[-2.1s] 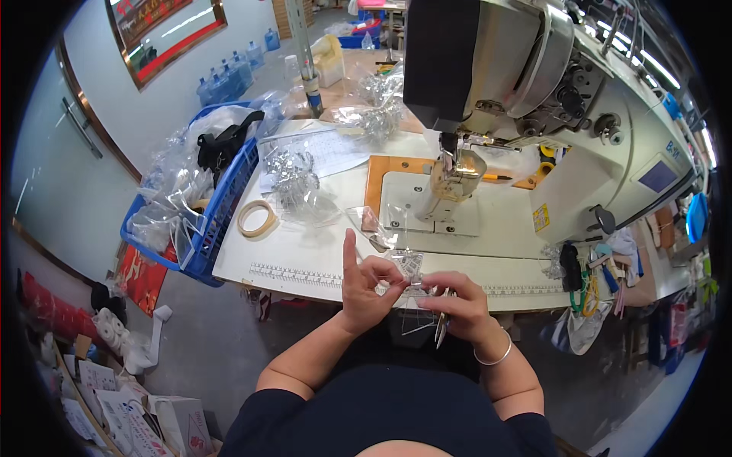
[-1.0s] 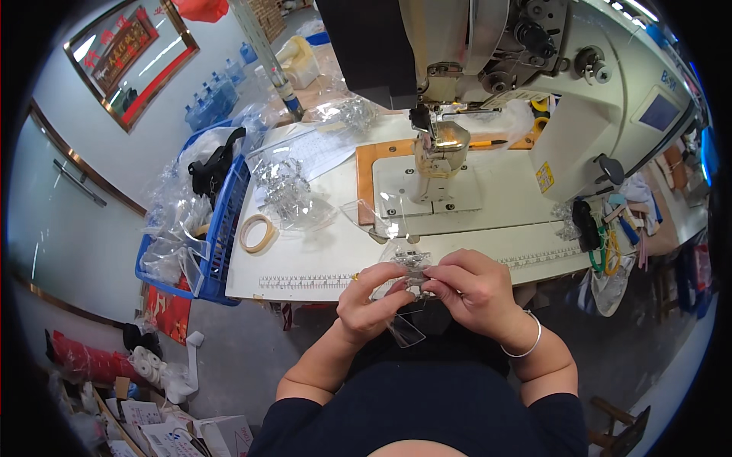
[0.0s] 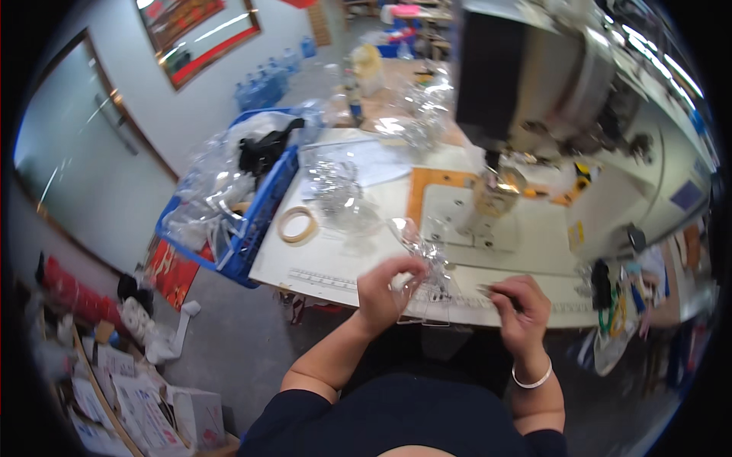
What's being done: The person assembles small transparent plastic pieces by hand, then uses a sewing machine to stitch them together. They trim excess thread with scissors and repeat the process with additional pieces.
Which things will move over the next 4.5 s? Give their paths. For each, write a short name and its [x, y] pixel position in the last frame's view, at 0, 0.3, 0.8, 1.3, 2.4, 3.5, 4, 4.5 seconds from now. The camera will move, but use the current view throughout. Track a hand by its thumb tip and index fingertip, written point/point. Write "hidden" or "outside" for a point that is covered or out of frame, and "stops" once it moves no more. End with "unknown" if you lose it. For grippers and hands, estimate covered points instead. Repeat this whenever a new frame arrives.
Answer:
clear plastic strap with rhinestone bow: [428, 265] [314, 145] [336, 123] [323, 112] hidden hidden hidden hidden
blue and yellow thread snips: [494, 294] [531, 280] [532, 278] [531, 283] [538, 282] stops
clear plastic strap: [429, 306] [429, 306] [429, 306] [429, 306] [429, 306] [422, 272] [424, 268] [430, 270]
clear plastic strap: [404, 233] [404, 233] [404, 233] [404, 233] [445, 237] [404, 324] hidden hidden
left hand: [422, 277]/[416, 261] [304, 130]/[280, 117] [335, 124]/[344, 121] [337, 141]/[329, 139] [443, 232]/[444, 227] [386, 299]/[383, 305] [396, 227]/[373, 206] [405, 249]/[408, 242]
right hand: [492, 294]/[498, 287] [531, 282]/[532, 277] [532, 277]/[534, 273] [528, 283]/[533, 279] [535, 172]/[541, 167] [431, 224]/[438, 221] [448, 256]/[436, 249] [506, 236]/[509, 234]

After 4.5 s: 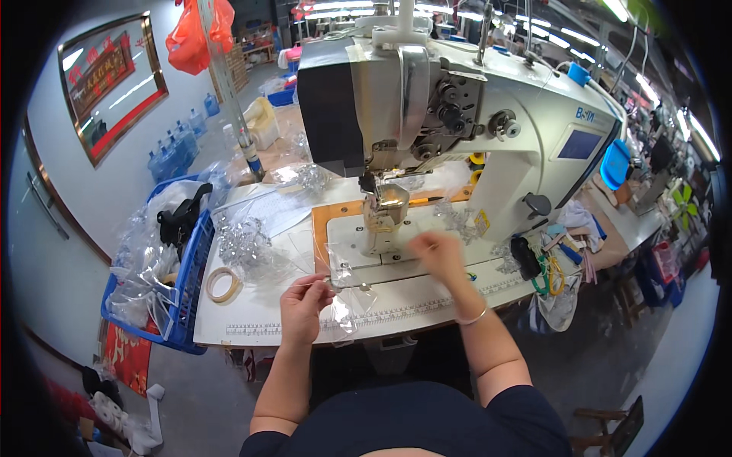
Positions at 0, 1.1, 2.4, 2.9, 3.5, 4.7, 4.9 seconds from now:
clear plastic strap: [347, 295] [362, 300] [363, 296] [362, 295] [368, 299] [374, 303] [375, 302]
silver rhinestone bow: [414, 244] [412, 284] [365, 287] [367, 287] [369, 289] [379, 304] [379, 304]
left hand: [320, 282]/[321, 275] [349, 305]/[352, 297] [362, 295]/[359, 288] [364, 293]/[355, 282] [366, 298]/[367, 296] [376, 312]/[372, 309] [377, 313]/[373, 310]
right hand: [413, 246]/[415, 243] [416, 290]/[418, 276] [376, 302]/[375, 288] [379, 304]/[377, 289] [382, 302]/[378, 290] stops

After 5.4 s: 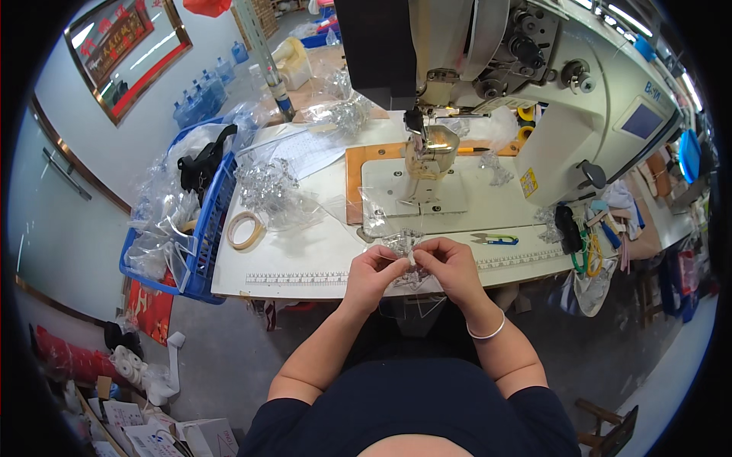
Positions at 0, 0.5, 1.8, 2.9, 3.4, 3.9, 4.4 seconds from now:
right hand: [418, 254]/[416, 250] [418, 254]/[418, 252] [420, 254]/[421, 253] [421, 255]/[424, 252] [421, 255]/[425, 253] [421, 257]/[427, 255] [422, 260]/[428, 259]

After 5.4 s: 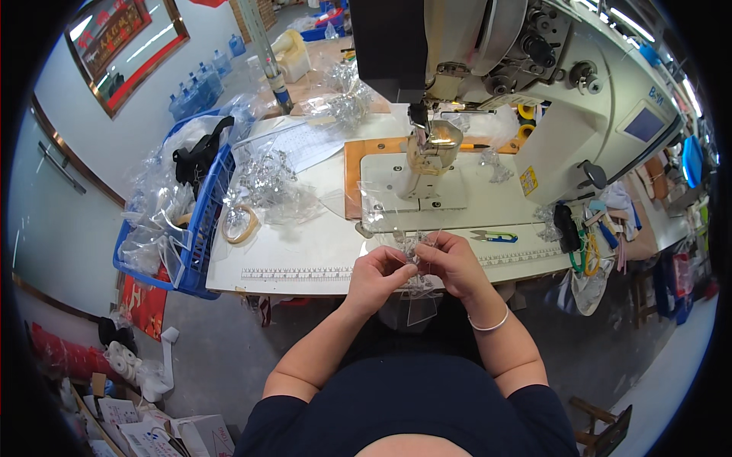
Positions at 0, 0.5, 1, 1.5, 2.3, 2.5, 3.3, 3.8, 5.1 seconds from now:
clear plastic strap: [413, 258] [408, 255] [413, 264] [429, 252] [418, 188] [417, 182] [404, 156] stops
silver rhinestone bow: [414, 258] [412, 256] [416, 265] [437, 247] [430, 180] [427, 172] [413, 149] stops
left hand: [412, 267]/[405, 262] [408, 259]/[402, 255] [414, 268]/[406, 265] [439, 258]/[439, 235] [428, 179]/[423, 165] [428, 161]/[421, 158] [409, 138]/[409, 130] [402, 138]/[403, 125] [405, 137]/[407, 121]
right hand: [418, 249]/[420, 250] [415, 258]/[434, 243] [424, 266]/[430, 255] [450, 247]/[449, 249] [449, 178]/[454, 178] [445, 165]/[451, 166] [441, 138]/[440, 148] [441, 135]/[450, 151] [441, 130]/[440, 138]

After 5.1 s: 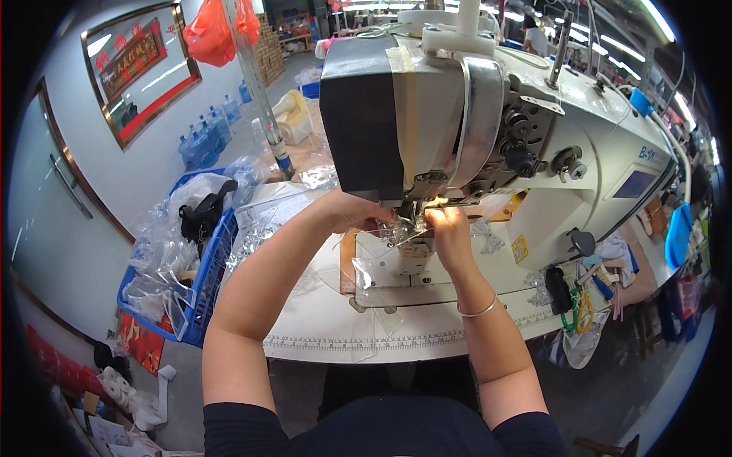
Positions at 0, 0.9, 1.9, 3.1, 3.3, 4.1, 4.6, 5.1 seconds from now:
blue and yellow thread snips: [502, 306] [478, 311] [400, 360] [406, 358] [405, 360] [410, 357] [419, 348] [420, 322]
clear plastic strap: [395, 240] [363, 294] [393, 338] [396, 351] [397, 353] [400, 352] [402, 348] [389, 326]
silver rhinestone bow: [403, 232] [370, 284] [393, 336] [400, 350] [401, 352] [405, 351] [405, 348] [391, 327]
left hand: [396, 221]/[398, 203] [358, 296]/[353, 270] [376, 348]/[384, 355] [381, 353]/[383, 357] [382, 353]/[385, 357] [384, 357]/[386, 359] [382, 349]/[387, 350] [386, 338]/[367, 298]
right hand: [430, 213]/[430, 219] [483, 308]/[480, 305] [417, 356]/[408, 347] [420, 359]/[414, 349] [421, 359]/[413, 350] [425, 360]/[416, 349] [431, 347]/[420, 335] [404, 332]/[404, 321]

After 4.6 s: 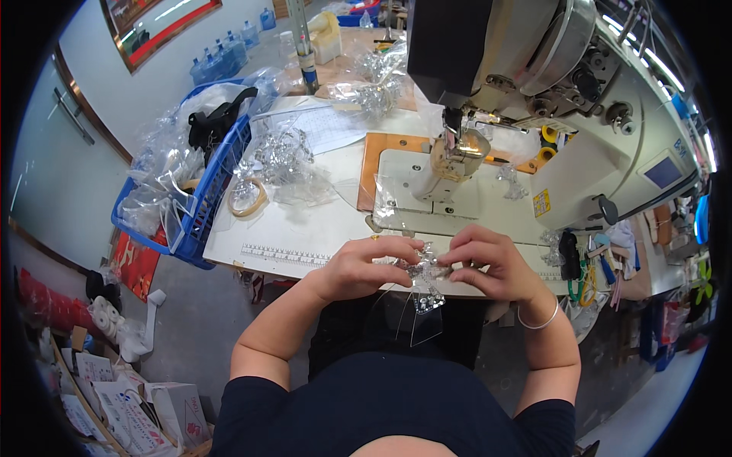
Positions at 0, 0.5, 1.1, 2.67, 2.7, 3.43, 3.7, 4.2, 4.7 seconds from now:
blue and yellow thread snips: [453, 271] [448, 247] [477, 235] [504, 251] stops
clear plastic strap: [423, 274] [408, 251] [386, 230] [403, 212] [403, 211] [401, 216] [401, 216] [402, 219] [393, 209]
silver rhinestone bow: [427, 275] [409, 252] [392, 228] [405, 212] [404, 211] [402, 217] [401, 219] [405, 221] [395, 212]
left hand: [400, 273]/[408, 273] [404, 263]/[387, 218] [376, 229]/[375, 216] [402, 209]/[405, 184] [402, 209]/[405, 184] [403, 218]/[398, 199] [402, 219]/[397, 202] [400, 222]/[399, 205] [395, 213]/[388, 197]
right hand: [456, 277]/[447, 261] [424, 259]/[424, 249] [468, 237]/[478, 226] [433, 225]/[435, 217] [432, 225]/[435, 218] [430, 229]/[434, 221] [432, 229]/[436, 221] [420, 227]/[432, 224] [445, 223]/[453, 212]

